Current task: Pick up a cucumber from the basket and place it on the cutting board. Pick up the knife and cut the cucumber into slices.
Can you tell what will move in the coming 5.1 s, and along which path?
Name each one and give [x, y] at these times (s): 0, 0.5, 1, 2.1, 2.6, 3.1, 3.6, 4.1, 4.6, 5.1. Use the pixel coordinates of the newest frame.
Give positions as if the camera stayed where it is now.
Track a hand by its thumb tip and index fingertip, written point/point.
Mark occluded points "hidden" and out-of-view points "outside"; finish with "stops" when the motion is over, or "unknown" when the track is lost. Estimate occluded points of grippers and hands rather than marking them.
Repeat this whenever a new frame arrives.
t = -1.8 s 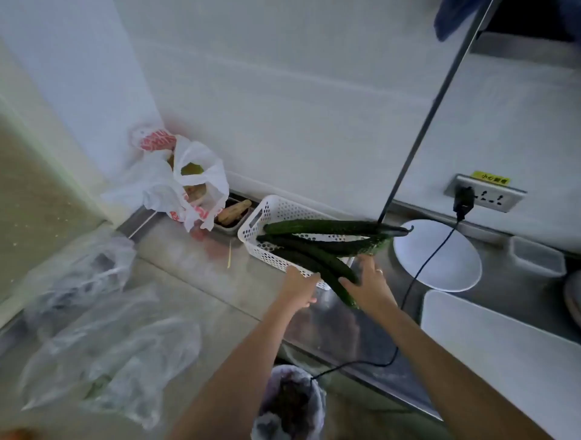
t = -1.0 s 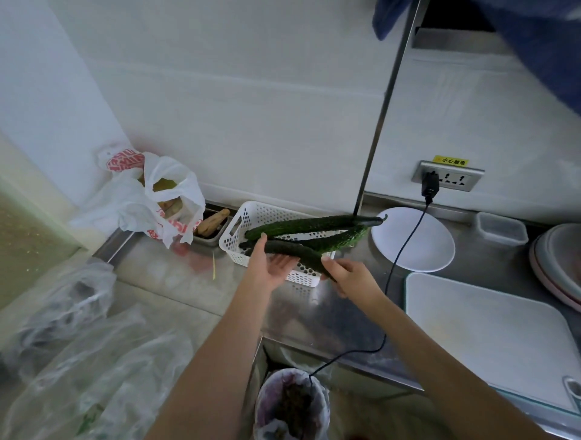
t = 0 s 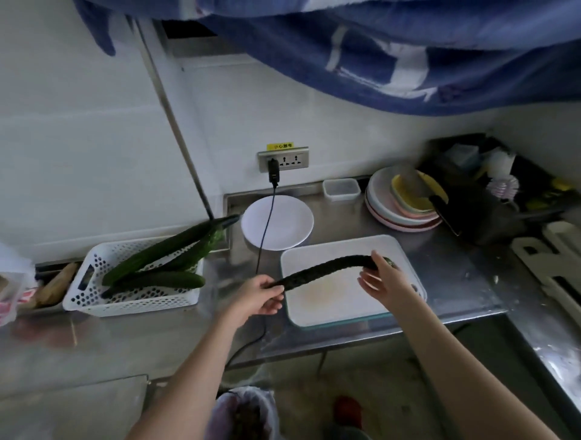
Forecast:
long dark green cucumber: [329, 267] [375, 257] [353, 261] [343, 257] [341, 256] [340, 258] [333, 262] [329, 263] [341, 259] [325, 274]
kitchen knife with black handle: [430, 197] [430, 197] [430, 197] [427, 195] [427, 194] [411, 246] [392, 259] [382, 265] [385, 253] [381, 253]
left hand: [283, 290]/[279, 289] [367, 292]/[368, 297] [318, 270]/[319, 270] [337, 261]/[339, 245] [353, 258]/[353, 248] [357, 256]/[355, 248] [350, 259]/[344, 252] [349, 260]/[344, 252] [331, 241]/[322, 241] [309, 266]/[302, 272]
right hand: [368, 253]/[364, 260] [367, 248]/[369, 239] [354, 264]/[340, 254] [425, 206]/[440, 196] [426, 204]/[439, 198] [405, 250]/[411, 263] [395, 262]/[397, 264] [387, 273]/[387, 276] [386, 259]/[391, 265] [385, 259]/[385, 263]

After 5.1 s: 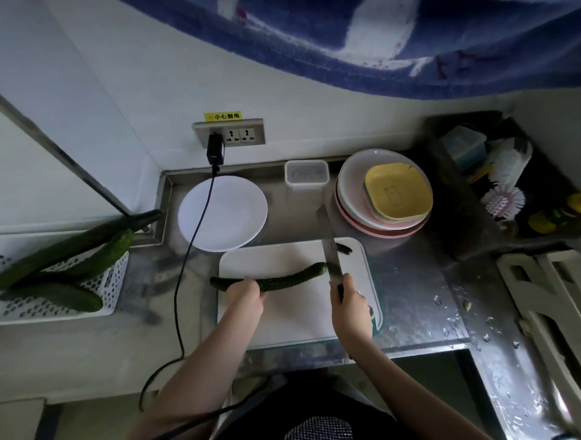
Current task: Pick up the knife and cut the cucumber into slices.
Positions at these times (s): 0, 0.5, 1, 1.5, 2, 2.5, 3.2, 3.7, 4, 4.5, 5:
kitchen knife with black handle: [334, 270] [336, 275] [335, 272] [333, 270] [332, 276] [352, 267] [331, 281] [328, 283] [326, 284] [328, 288] [324, 285]
left hand: [250, 275]/[245, 279] [292, 275]/[304, 253] [286, 271]/[303, 253] [283, 272]/[303, 252] [289, 273]/[303, 254] [290, 282]/[305, 263] [296, 297]/[310, 279] [299, 288]/[315, 278] [296, 283]/[314, 273] [296, 282]/[310, 277] [302, 275]/[315, 277]
right hand: [335, 282]/[336, 285] [339, 286]/[342, 294] [336, 283]/[341, 288] [335, 281]/[342, 286] [341, 292]/[341, 294] [355, 280]/[357, 286] [336, 289]/[340, 293] [335, 292]/[337, 294] [332, 292]/[335, 296] [335, 300]/[336, 303] [328, 292]/[333, 299]

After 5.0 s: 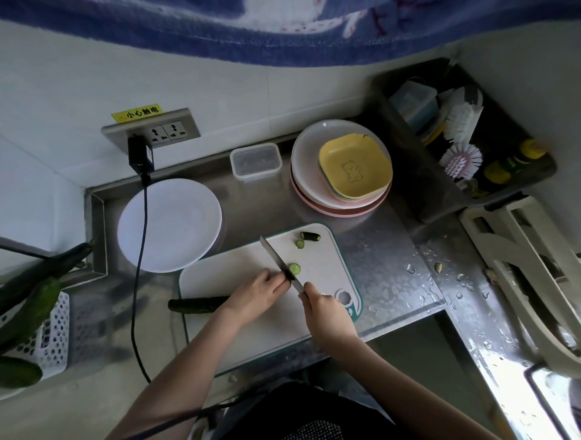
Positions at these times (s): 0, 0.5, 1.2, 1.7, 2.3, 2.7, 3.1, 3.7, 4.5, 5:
kitchen knife with black handle: [296, 283] [298, 288] [294, 285] [298, 286] [291, 289] [292, 291] [290, 293] [293, 294] [289, 298] [286, 296]
left hand: [271, 278]/[285, 275] [266, 293]/[284, 280] [271, 290]/[284, 280] [263, 294]/[279, 283] [260, 309]/[278, 289] [255, 309]/[274, 290] [255, 306]/[269, 292] [255, 306]/[272, 289] [254, 302]/[268, 293] [257, 298]/[266, 296]
right hand: [301, 291]/[308, 295] [310, 301]/[309, 299] [298, 295]/[305, 297] [302, 295]/[308, 297] [294, 297]/[299, 296] [295, 299]/[302, 300] [294, 302]/[300, 304] [297, 305]/[304, 307] [305, 314]/[299, 309] [290, 305]/[297, 305]

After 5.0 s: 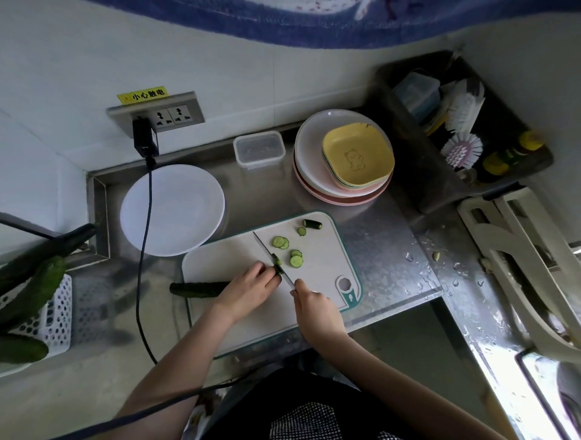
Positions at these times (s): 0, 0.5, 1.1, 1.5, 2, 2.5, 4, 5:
left hand: [260, 282]/[268, 281] [253, 290]/[269, 279] [260, 280]/[268, 276] [256, 285]/[267, 282] [260, 280]/[269, 275] [251, 289]/[266, 282] [252, 296]/[265, 288] [247, 296]/[262, 287]
right hand: [293, 289]/[299, 289] [305, 300]/[300, 293] [291, 290]/[298, 291] [303, 298]/[300, 293] [291, 289]/[298, 290] [304, 297]/[299, 292] [308, 303]/[302, 297] [293, 297]/[295, 296]

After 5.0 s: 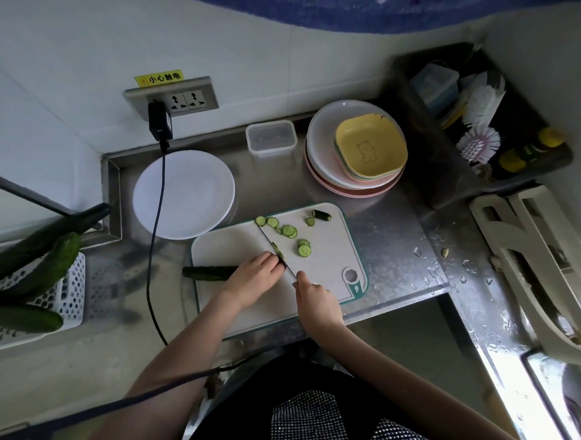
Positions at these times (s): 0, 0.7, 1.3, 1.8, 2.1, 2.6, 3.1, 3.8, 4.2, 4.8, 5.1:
kitchen knife with black handle: [291, 271] [290, 274] [291, 275] [286, 275] [288, 277] [285, 274] [287, 276] [283, 277] [292, 273] [306, 270] [307, 267]
left hand: [254, 283]/[269, 274] [254, 287]/[269, 275] [253, 290]/[266, 284] [251, 288]/[264, 279] [250, 289]/[264, 283] [252, 285]/[263, 279] [249, 288]/[263, 279] [249, 282]/[260, 279] [234, 282]/[255, 268] [252, 214]/[256, 217] [264, 205]/[305, 221]
right hand: [299, 284]/[301, 284] [294, 282]/[299, 284] [294, 286]/[300, 287] [293, 288]/[296, 288] [299, 291]/[297, 288] [288, 284]/[294, 286] [291, 286]/[298, 289] [302, 297]/[294, 287] [296, 282]/[301, 284] [305, 269]/[306, 280] [304, 259]/[311, 274]

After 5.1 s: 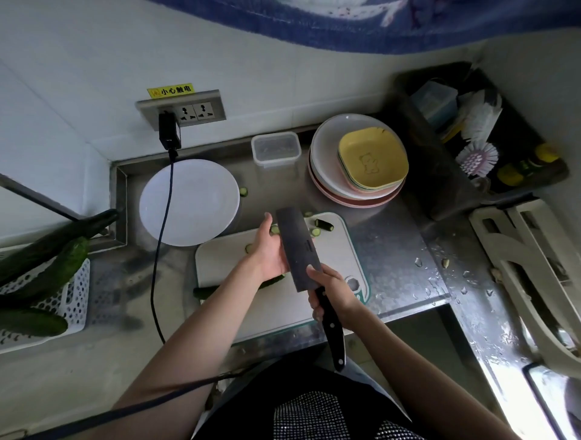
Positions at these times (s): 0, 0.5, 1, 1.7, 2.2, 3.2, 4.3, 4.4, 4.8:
long dark green cucumber: [240, 289] [240, 289] [240, 289] [240, 289] [240, 289] [240, 289] [240, 289] [240, 289] [240, 301]
kitchen knife with black handle: [310, 275] [327, 271] [326, 269] [343, 270] [356, 271] [344, 274] [315, 284] [318, 284] [306, 284]
round cucumber slices: [276, 232] [276, 232] [276, 232] [305, 237] [295, 241] [297, 247] [286, 249] [288, 247] [298, 245]
left hand: [268, 214]/[308, 230] [282, 215]/[298, 230] [284, 218]/[313, 230] [301, 241]/[301, 254] [274, 234]/[260, 214] [271, 253]/[274, 237] [269, 264]/[267, 256] [277, 262]/[275, 254] [268, 286]/[265, 282]
right hand: [307, 267]/[314, 282] [326, 265]/[326, 276] [323, 263]/[331, 276] [346, 268]/[342, 277] [358, 269]/[354, 280] [344, 271]/[340, 279] [319, 291]/[322, 300] [322, 292]/[325, 302] [311, 290]/[316, 298]

